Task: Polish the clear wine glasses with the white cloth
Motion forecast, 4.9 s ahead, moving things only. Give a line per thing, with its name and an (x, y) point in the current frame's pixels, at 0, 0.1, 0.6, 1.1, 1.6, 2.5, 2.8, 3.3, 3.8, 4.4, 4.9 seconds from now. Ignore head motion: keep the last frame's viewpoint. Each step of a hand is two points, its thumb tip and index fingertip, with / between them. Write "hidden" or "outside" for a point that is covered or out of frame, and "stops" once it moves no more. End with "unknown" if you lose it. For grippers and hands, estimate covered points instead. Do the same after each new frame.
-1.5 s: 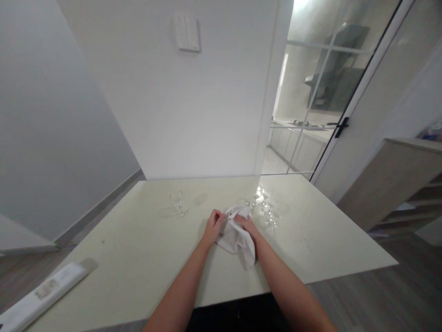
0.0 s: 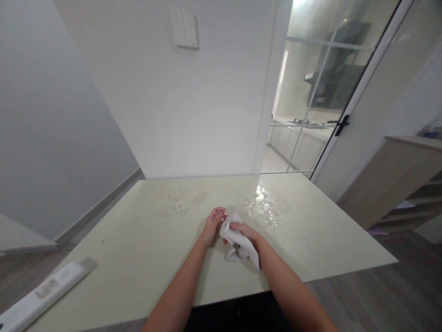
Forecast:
white cloth: (240, 243) (239, 243) (240, 242) (233, 233) (236, 236) (236, 229) (236, 230) (235, 235) (233, 247) (233, 242) (233, 236)
clear wine glass: (226, 219) (226, 220) (226, 220) (214, 215) (219, 214) (221, 215) (219, 214) (206, 213) (221, 215) (223, 212) (234, 212)
left hand: (222, 214)/(224, 210) (222, 214)/(225, 211) (223, 215)/(225, 212) (203, 208)/(208, 205) (218, 211)/(215, 205) (221, 214)/(215, 206) (224, 216)/(212, 204) (211, 213)/(196, 204) (225, 214)/(218, 206) (224, 214)/(220, 203) (228, 219)/(228, 210)
right hand: (229, 225)/(225, 230) (230, 224)/(225, 230) (230, 222)/(225, 230) (237, 212)/(227, 216) (229, 221)/(229, 217) (237, 210)/(232, 212) (232, 217)/(231, 215) (229, 223)/(228, 221) (227, 236)/(223, 233) (228, 223)/(229, 211) (233, 217)/(238, 206)

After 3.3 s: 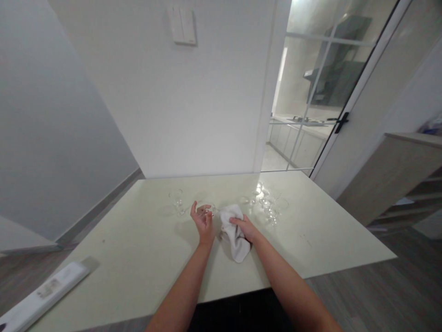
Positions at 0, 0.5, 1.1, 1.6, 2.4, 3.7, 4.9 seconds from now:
white cloth: (235, 233) (233, 245) (233, 241) (233, 235) (240, 224) stops
clear wine glass: (207, 212) (221, 214) (223, 211) (234, 211) (240, 214) stops
left hand: (211, 212)/(196, 203) (225, 213)/(218, 205) (224, 212)/(220, 202) (228, 217)/(228, 209) (227, 214)/(229, 212) (230, 215)/(230, 215) (230, 215)/(230, 215)
right hand: (229, 221)/(228, 219) (227, 235)/(223, 231) (228, 221)/(229, 210) (233, 215)/(238, 205) (249, 208)/(259, 203) (251, 208)/(262, 204) (250, 210)/(257, 205)

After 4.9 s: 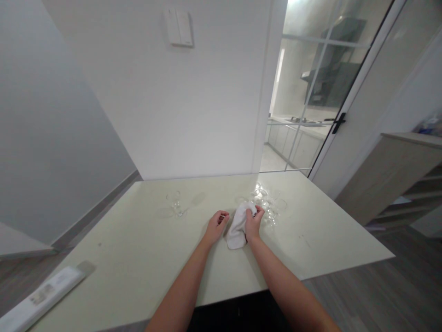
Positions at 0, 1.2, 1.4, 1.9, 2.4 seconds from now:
white cloth: (239, 225) (236, 229) (236, 229) (231, 231) (230, 228)
clear wine glass: (239, 215) (239, 214) (240, 213) (239, 211) (265, 195)
left hand: (229, 216)/(229, 216) (229, 217)/(230, 218) (232, 220)/(232, 219) (227, 217)/(226, 212) (223, 214)/(221, 210)
right hand: (249, 211)/(256, 206) (244, 211)/(246, 206) (244, 211)/(245, 207) (236, 212)/(236, 208) (260, 191)/(262, 185)

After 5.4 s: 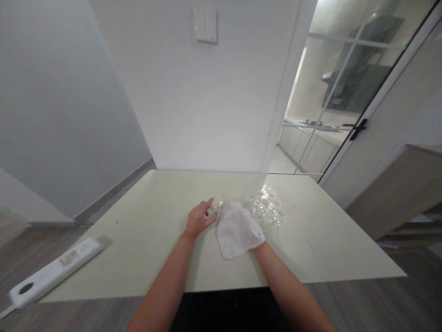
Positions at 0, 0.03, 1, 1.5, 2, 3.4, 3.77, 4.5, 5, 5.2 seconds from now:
white cloth: hidden hidden (238, 227) (235, 230) (234, 231) (232, 237) (234, 239) (234, 239) (234, 235) (234, 234)
clear wine glass: (218, 207) (223, 210) (232, 218) (230, 219) (229, 220) (229, 224) (228, 225) (228, 224) (227, 218) (231, 218)
left hand: (215, 212)/(213, 199) (218, 216)/(217, 202) (224, 220)/(221, 216) (218, 215)/(217, 213) (215, 210)/(215, 217) (215, 210)/(216, 219) (215, 211)/(216, 219) (213, 211)/(215, 219) (208, 206)/(211, 215) (220, 213)/(217, 217)

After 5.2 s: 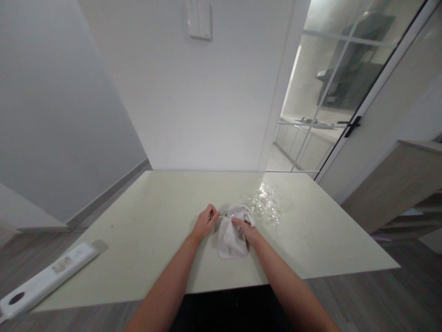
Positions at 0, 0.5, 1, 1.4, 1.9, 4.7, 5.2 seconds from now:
clear wine glass: (230, 218) (231, 214) (227, 221) (226, 218) (224, 218) (265, 207) (265, 206)
left hand: (219, 213)/(216, 217) (219, 211)/(220, 214) (224, 225)/(227, 216) (220, 217)/(226, 210) (220, 216)/(223, 204) (270, 213)/(268, 199) (271, 212)/(266, 199)
right hand: (234, 219)/(232, 217) (231, 223)/(230, 222) (223, 237)/(222, 231) (224, 232)/(224, 228) (224, 231)/(223, 227) unknown

